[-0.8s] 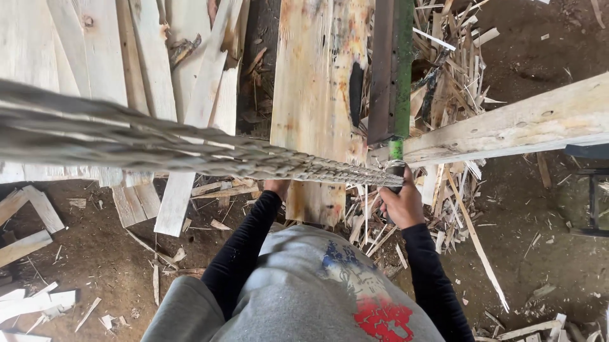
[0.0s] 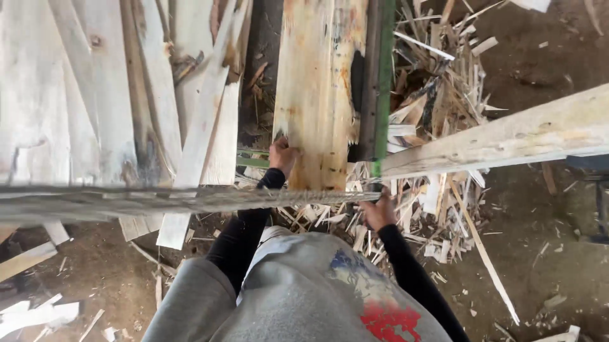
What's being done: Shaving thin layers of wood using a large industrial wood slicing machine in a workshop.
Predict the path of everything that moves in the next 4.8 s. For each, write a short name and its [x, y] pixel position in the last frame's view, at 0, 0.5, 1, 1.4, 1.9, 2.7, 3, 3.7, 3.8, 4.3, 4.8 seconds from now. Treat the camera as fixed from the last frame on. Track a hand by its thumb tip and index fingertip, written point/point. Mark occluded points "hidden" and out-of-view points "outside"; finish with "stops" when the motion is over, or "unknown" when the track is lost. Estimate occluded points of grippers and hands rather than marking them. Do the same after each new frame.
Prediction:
wide wood veneer sheet: [319, 81] [312, 80] [311, 103] [317, 94] [307, 78] [306, 58] [245, 75] [265, 107] [269, 114] [273, 124] [275, 124]
green cutter blade lever with black handle: [378, 95] [394, 87] [401, 88] [399, 69] stops
left hand: [297, 148]/[296, 143] [295, 136]/[291, 132] [288, 174]/[290, 167] [282, 186]/[277, 173] [331, 96]/[304, 77] [279, 44]/[278, 23] [226, 92]/[200, 72] [233, 171]/[234, 167] [227, 161]/[233, 160] [235, 152]/[228, 153] [242, 154]/[242, 144]
right hand: [358, 191]/[370, 183] [382, 195]/[387, 184] [403, 187]/[391, 178] [330, 198]/[334, 190] [332, 203]/[338, 177] [303, 209]/[319, 165] [308, 193]/[328, 165] [314, 189]/[314, 184] [318, 189]/[316, 185] [324, 197]/[319, 191] [319, 203]/[314, 197]

